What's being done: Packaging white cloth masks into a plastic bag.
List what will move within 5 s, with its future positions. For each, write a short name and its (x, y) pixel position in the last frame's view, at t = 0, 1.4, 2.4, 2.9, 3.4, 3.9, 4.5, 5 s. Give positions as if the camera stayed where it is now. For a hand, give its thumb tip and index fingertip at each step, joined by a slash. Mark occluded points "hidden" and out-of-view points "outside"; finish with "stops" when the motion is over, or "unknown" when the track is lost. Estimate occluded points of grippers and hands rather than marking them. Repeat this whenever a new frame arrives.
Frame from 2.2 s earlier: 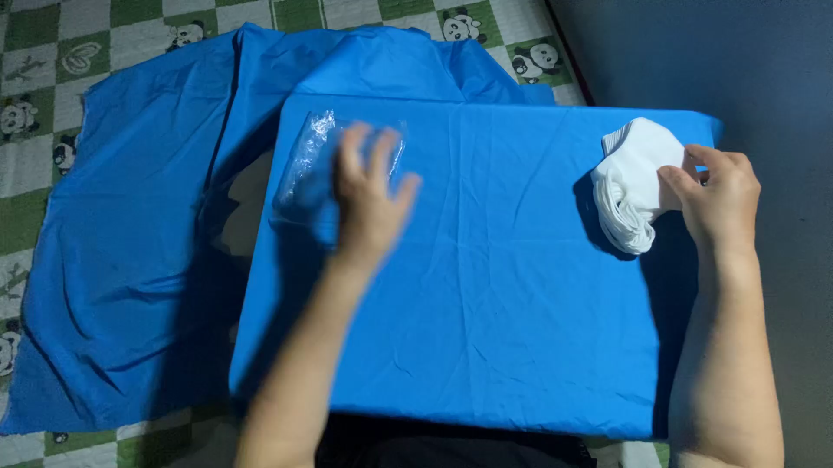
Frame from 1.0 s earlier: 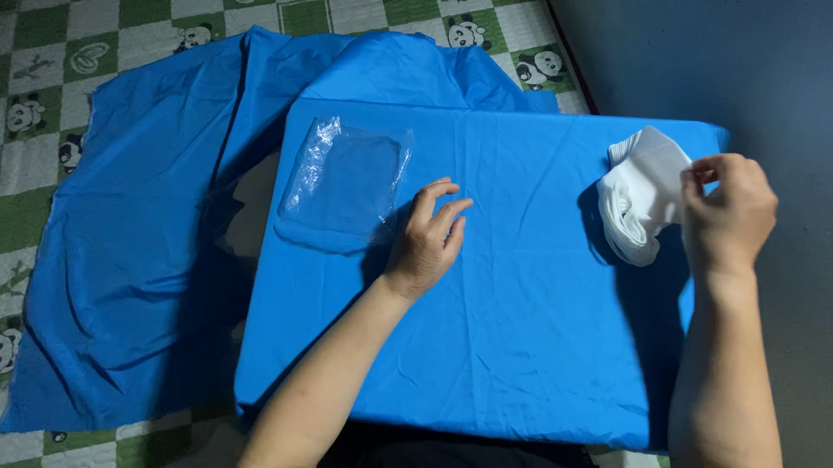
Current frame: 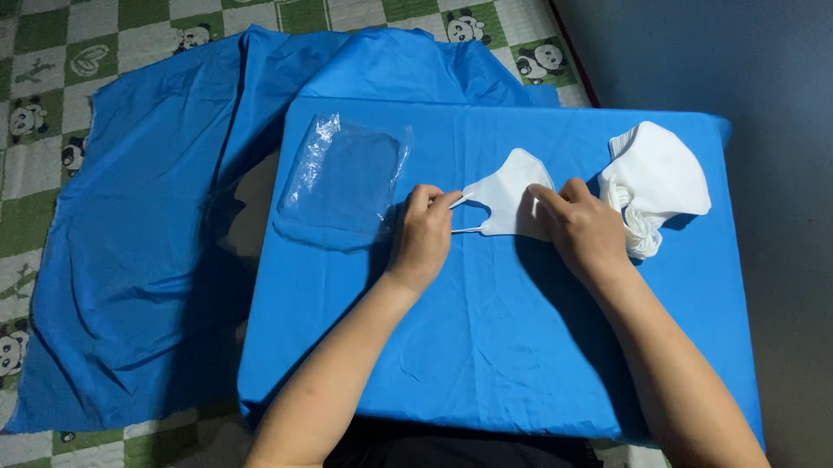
white cloth mask: (661, 172) (657, 166) (658, 162) (525, 188) (517, 196) stops
white cloth mask: hidden hidden hidden (661, 171) (661, 171) (661, 171) (657, 165) (543, 190)
left hand: (450, 209)/(460, 195) (458, 206)/(457, 186) (465, 207)/(463, 186) (459, 205)/(457, 170) (456, 214)/(460, 189) (464, 210)/(454, 182) (461, 209)/(454, 183) (492, 236)/(469, 166)
right hand: (550, 204)/(536, 191) (663, 187)/(695, 162) (705, 167)/(707, 153) (560, 196)/(569, 163) (548, 205)/(543, 189) (672, 179)/(708, 147) (666, 187)/(701, 159) (591, 201)/(587, 192)

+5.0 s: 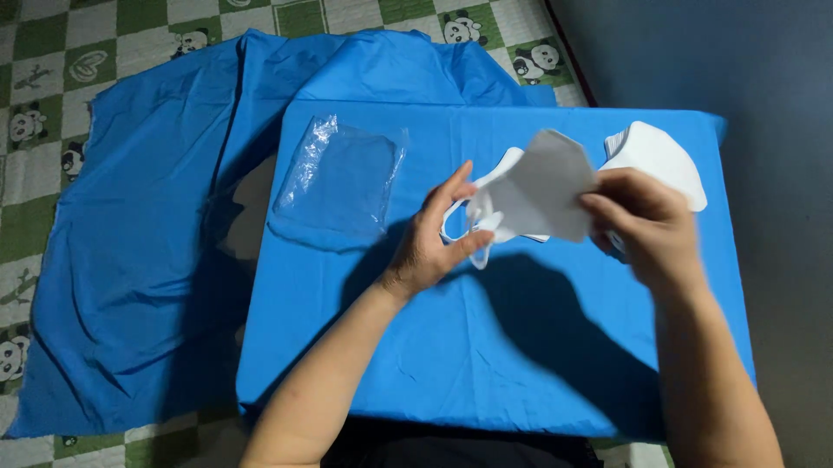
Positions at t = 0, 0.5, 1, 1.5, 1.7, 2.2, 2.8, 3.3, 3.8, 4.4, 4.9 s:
white cloth mask: (540, 190) (520, 193) (516, 199) (516, 199) (516, 199) (516, 199) hidden hidden hidden hidden hidden
white cloth mask: (659, 159) (659, 159) (659, 159) (659, 159) (652, 168) (649, 155) (520, 188) (512, 196) (535, 183) stops
left hand: (489, 237)/(466, 167) (455, 214)/(461, 188) (462, 217)/(458, 192) (462, 211)/(451, 184) (462, 211)/(451, 184) (466, 211)/(454, 179) (453, 208)/(453, 177) (452, 216)/(457, 193) (457, 212)/(447, 182) stops
right hand: (589, 201)/(585, 191) (552, 205)/(554, 170) (565, 202)/(560, 180) (664, 183)/(700, 155) (663, 187)/(696, 160) (691, 160)/(707, 159) (552, 198)/(563, 156) (550, 211)/(538, 188) (656, 183)/(690, 147) (651, 190)/(691, 162) (654, 188)/(691, 163)

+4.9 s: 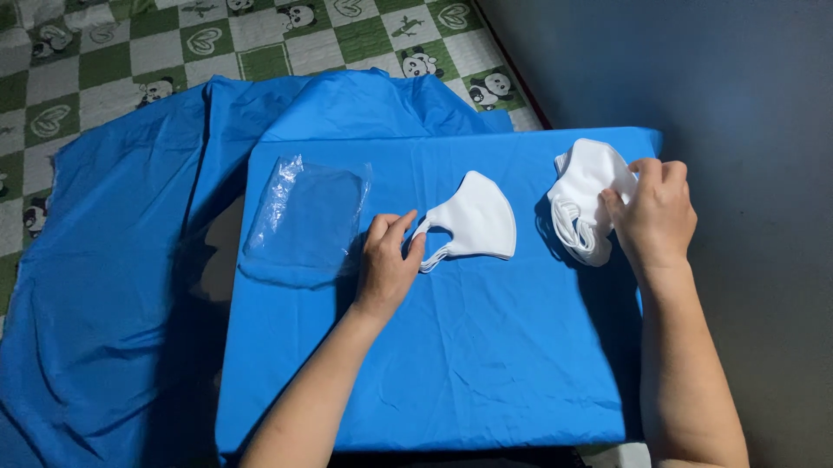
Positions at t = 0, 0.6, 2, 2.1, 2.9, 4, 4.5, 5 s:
white cloth mask: (595, 178) (487, 219) (478, 217) (478, 217) (478, 217) hidden hidden hidden
white cloth mask: hidden (596, 180) (596, 180) (596, 180) (596, 173) (482, 216) stops
left hand: (421, 234)/(414, 208) (450, 258)/(427, 200) (424, 236)/(415, 211) (424, 237)/(415, 212) (424, 236)/(414, 211) (419, 237)/(421, 213) (423, 246)/(424, 221) (424, 239)/(414, 209)
right hand: (608, 196)/(637, 170) (530, 217)/(529, 206) (606, 184)/(626, 158) (609, 195)/(641, 160) (632, 177)/(635, 173) (510, 226)/(508, 194) (510, 227)/(501, 209) (609, 194)/(644, 157)

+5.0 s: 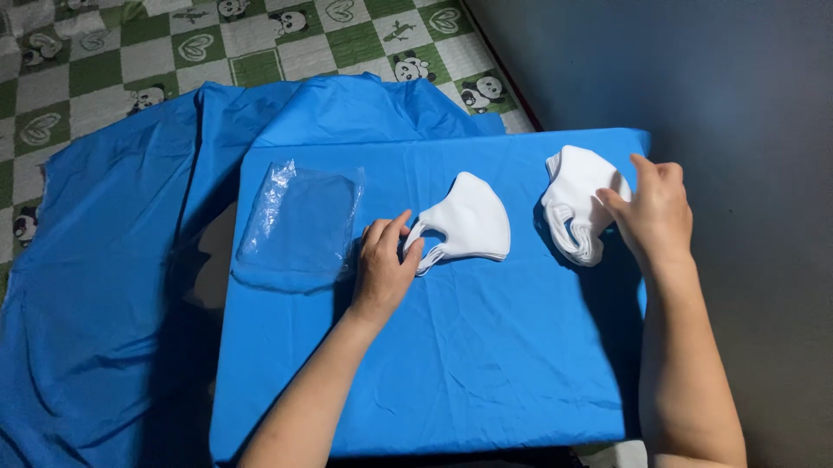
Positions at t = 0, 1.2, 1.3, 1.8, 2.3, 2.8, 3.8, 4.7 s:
white cloth mask: (587, 185) (586, 167) (569, 169) (483, 203) (474, 217) stops
white cloth mask: hidden hidden hidden (597, 186) (597, 186) (597, 186) (587, 183) (580, 165)
right hand: (602, 193)/(636, 157) (628, 171)/(622, 167) (621, 186)/(608, 170) (521, 210)/(520, 183) (505, 224)/(502, 192) (504, 228)/(494, 208) (592, 204)/(624, 174) (623, 169)/(623, 170)

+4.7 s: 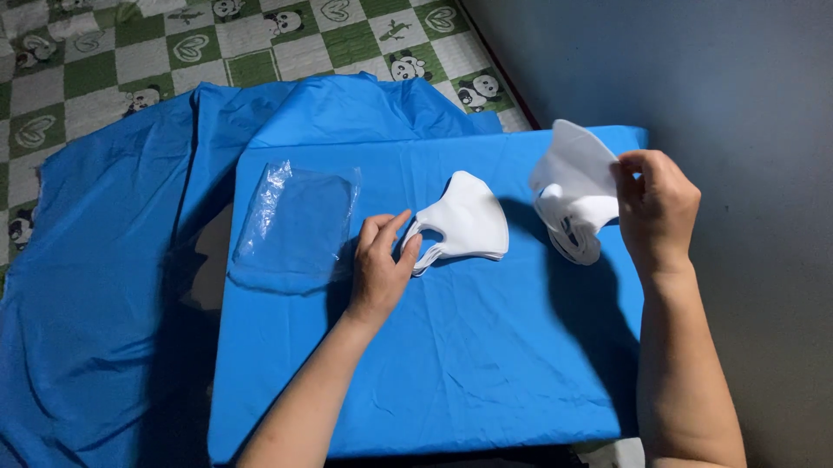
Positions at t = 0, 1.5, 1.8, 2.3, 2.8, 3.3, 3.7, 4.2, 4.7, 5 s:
white cloth mask: (578, 162) (468, 216) (468, 216) (472, 216) (472, 216) (472, 216) (472, 216) hidden hidden hidden
white cloth mask: hidden (591, 185) (591, 185) (591, 185) (584, 182) (588, 177) (533, 189) (476, 207) (471, 214) (469, 214)
left hand: (417, 237)/(408, 211) (413, 243)/(416, 218) (416, 243)/(415, 217) (416, 234)/(407, 212) (415, 234)/(408, 212) (414, 233)/(407, 213) (433, 245)/(404, 192) (409, 235)/(407, 208) (412, 240)/(415, 219) (416, 242)/(414, 217)
right hand: (621, 166)/(621, 167) (505, 221)/(491, 210) (509, 226)/(494, 208) (607, 179)/(628, 152) (599, 196)/(614, 189) (625, 180)/(627, 179) (584, 210)/(571, 182) (509, 215)/(508, 181) (507, 221)/(495, 197) (501, 220)/(491, 201)

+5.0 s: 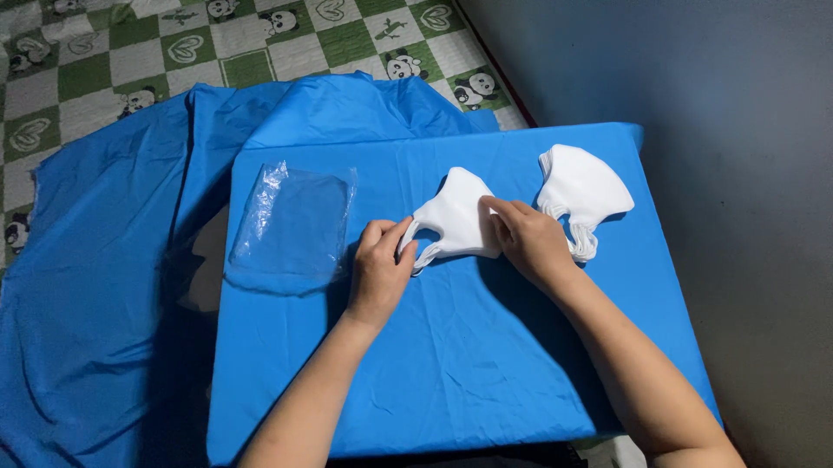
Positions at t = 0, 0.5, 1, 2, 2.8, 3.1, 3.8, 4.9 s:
white cloth mask: (587, 185) (587, 185) (587, 185) (579, 179) (509, 195) (473, 201) (464, 215) (465, 212)
left hand: (412, 242)/(410, 217) (413, 239)/(406, 215) (413, 236)/(403, 214) (411, 236)/(402, 215) (442, 269)/(411, 192) (410, 238)/(398, 201) (411, 242)/(412, 216) (416, 237)/(404, 212)
right hand: (497, 218)/(486, 200) (508, 218)/(498, 189) (595, 195)/(624, 164) (590, 200)/(613, 159) (554, 214)/(548, 184) (511, 211)/(509, 174) (500, 226)/(487, 203) (590, 202)/(614, 172)

